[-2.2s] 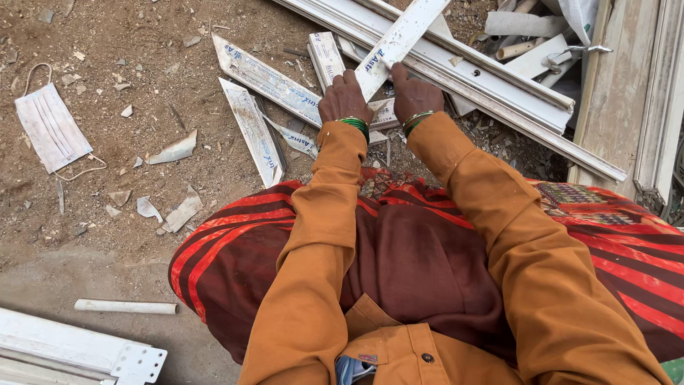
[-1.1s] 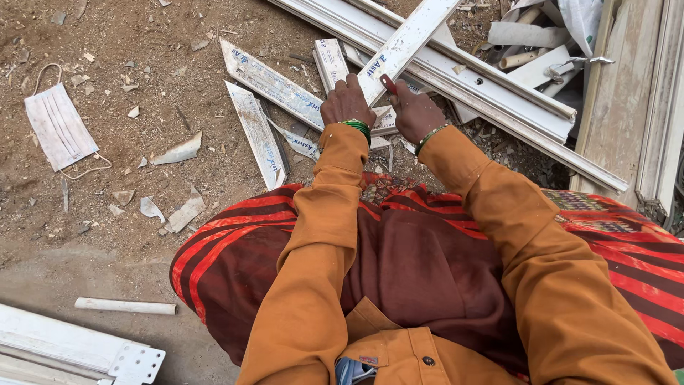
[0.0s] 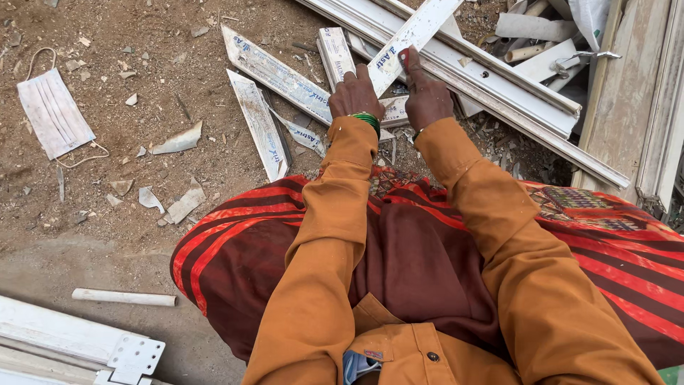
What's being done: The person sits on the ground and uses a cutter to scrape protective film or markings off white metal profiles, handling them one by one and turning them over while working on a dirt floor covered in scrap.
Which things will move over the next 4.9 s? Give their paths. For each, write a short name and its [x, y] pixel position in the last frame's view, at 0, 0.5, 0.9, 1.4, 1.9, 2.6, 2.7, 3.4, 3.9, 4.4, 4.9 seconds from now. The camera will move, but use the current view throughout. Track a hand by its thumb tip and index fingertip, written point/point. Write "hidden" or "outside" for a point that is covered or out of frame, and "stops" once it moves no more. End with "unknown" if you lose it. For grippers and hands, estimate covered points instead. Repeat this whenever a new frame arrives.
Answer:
long white profile with blue lettering: [413, 37] [415, 36] [413, 35] [419, 27] [415, 38] [420, 30] [409, 40] [412, 43] [409, 48] [407, 49] [402, 51]
red-bladed cutter: [405, 59] [416, 48] [399, 57] [410, 42] [386, 63] [401, 38] [379, 69] [381, 63] [378, 74] [376, 84] [374, 94]
right hand: [414, 81]/[409, 47] [428, 75]/[421, 36] [419, 94]/[402, 51] [423, 72]/[412, 32] [407, 98]/[390, 56] [409, 72]/[403, 29] [404, 99]/[380, 57] [403, 98]/[384, 56] [402, 101]/[387, 63] [401, 92]/[388, 55] [385, 111]/[391, 98]

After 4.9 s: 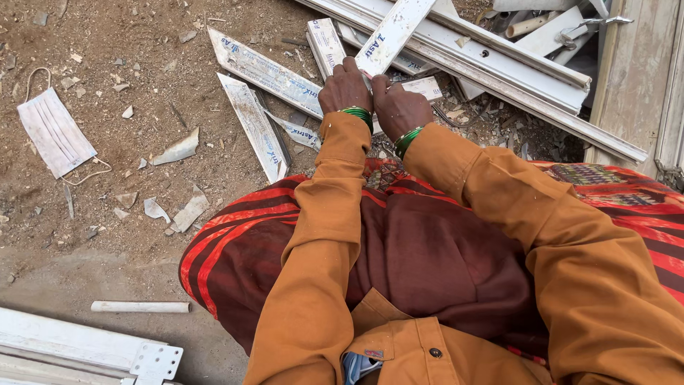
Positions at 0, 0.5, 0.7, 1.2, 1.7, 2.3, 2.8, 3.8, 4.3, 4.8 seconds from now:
red-bladed cutter: [370, 79] [386, 43] [386, 50] [373, 76] [382, 74] [371, 90] [377, 71] [386, 70] stops
left hand: [365, 77]/[348, 68] [367, 97]/[351, 74] [366, 95]/[349, 72] [365, 89]/[350, 70] [366, 95]/[351, 73] [366, 89]/[350, 71] [364, 94]/[347, 72] [371, 98]/[351, 72] stops
right hand: [383, 96]/[389, 81] [399, 69]/[404, 54] [400, 72]/[404, 62] [388, 95]/[389, 81] [401, 96]/[401, 85] [385, 102]/[386, 93] [395, 95]/[392, 79] [406, 85]/[405, 79] [407, 93]/[399, 83] [405, 89]/[403, 78]

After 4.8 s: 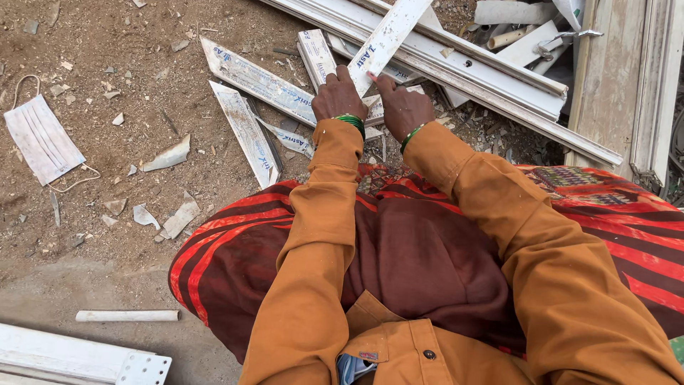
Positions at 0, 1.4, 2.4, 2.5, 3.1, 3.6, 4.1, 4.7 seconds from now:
long white profile with blue lettering: [389, 35] [397, 27] [396, 23] [398, 19] [399, 21] [404, 17] stops
red-bladed cutter: [373, 77] [383, 53] [386, 42] [384, 38] [380, 40] [390, 34] [376, 33] [386, 33]
right hand: [391, 95]/[389, 84] [388, 58]/[397, 59] [402, 58]/[387, 32] [398, 58]/[388, 26] [399, 70]/[385, 25] [407, 61]/[394, 19] [394, 67]/[379, 21] [398, 51]/[391, 23]

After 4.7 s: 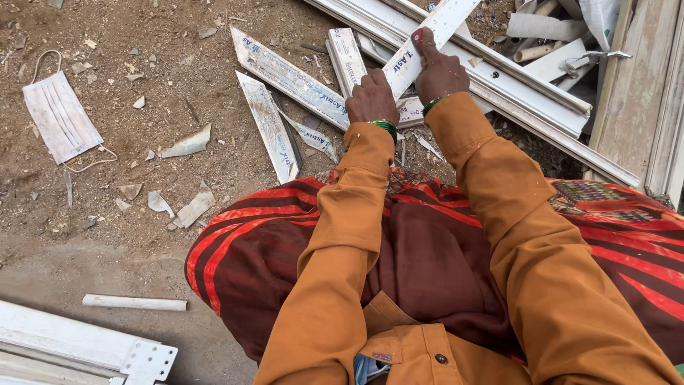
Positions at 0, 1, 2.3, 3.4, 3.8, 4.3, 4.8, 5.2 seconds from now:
long white profile with blue lettering: [438, 30] [425, 39] [424, 37] [435, 35] [436, 35] [437, 35] [436, 31] [440, 28]
red-bladed cutter: [417, 40] [416, 63] [398, 79] [403, 76] [406, 73] [407, 70] [408, 77] [421, 49]
right hand: [426, 59]/[422, 29] [434, 95]/[419, 54] [412, 102]/[415, 86] [414, 98]/[420, 84] [417, 97]/[422, 80] [416, 93]/[424, 77] [416, 99]/[422, 86] [429, 70]/[436, 55]

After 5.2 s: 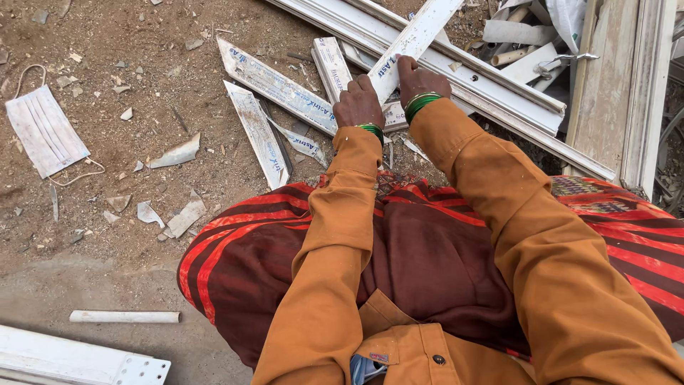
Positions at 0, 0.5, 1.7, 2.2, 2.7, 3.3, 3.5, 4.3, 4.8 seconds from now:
long white profile with blue lettering: [415, 38] [422, 33] [416, 49] [407, 50] [403, 53] [400, 56] [401, 54] [405, 49] [408, 45]
red-bladed cutter: [399, 59] [409, 108] [413, 131] [403, 126] [406, 118] [380, 119] [381, 124] [379, 113] [372, 118]
left hand: [371, 102]/[358, 83] [375, 102]/[362, 80] [370, 121]/[358, 89] [365, 119]/[351, 91] [361, 118]/[348, 85] [364, 123]/[346, 90] stops
right hand: [407, 78]/[413, 64] [408, 118]/[420, 99] [423, 160]/[422, 139] [414, 152]/[413, 136] [421, 156]/[418, 114] [392, 159]/[387, 115] [389, 160]/[383, 118] [390, 154]/[385, 115] [387, 159]/[377, 121]

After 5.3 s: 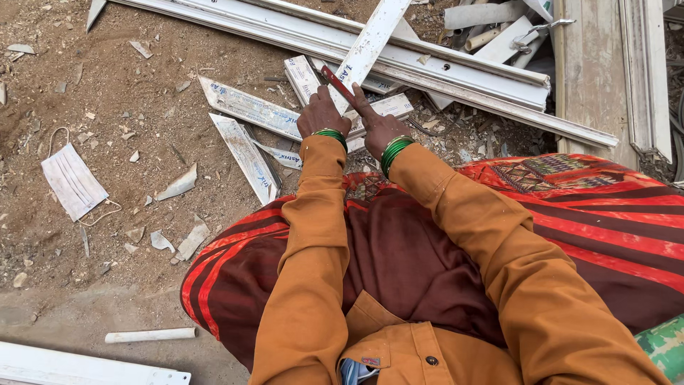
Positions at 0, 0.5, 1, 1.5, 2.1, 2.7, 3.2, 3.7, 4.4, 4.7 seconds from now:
red-bladed cutter: [351, 98] [368, 98] [449, 7] [399, 85] [360, 61] [354, 72] [364, 61] [363, 72] [353, 82] [349, 90]
left hand: [344, 120]/[323, 94] [344, 119]/[323, 96] [342, 118]/[322, 92] [354, 107]/[322, 88] [341, 108]/[324, 91] stops
right hand: [373, 129]/[360, 90] [391, 121]/[367, 89] [453, 22]/[456, 17] [367, 82]/[382, 79] [368, 75]/[361, 55] [384, 91]/[362, 60] [384, 86]/[365, 56] [385, 90]/[369, 67] [383, 100]/[363, 67] [375, 103]/[352, 76]

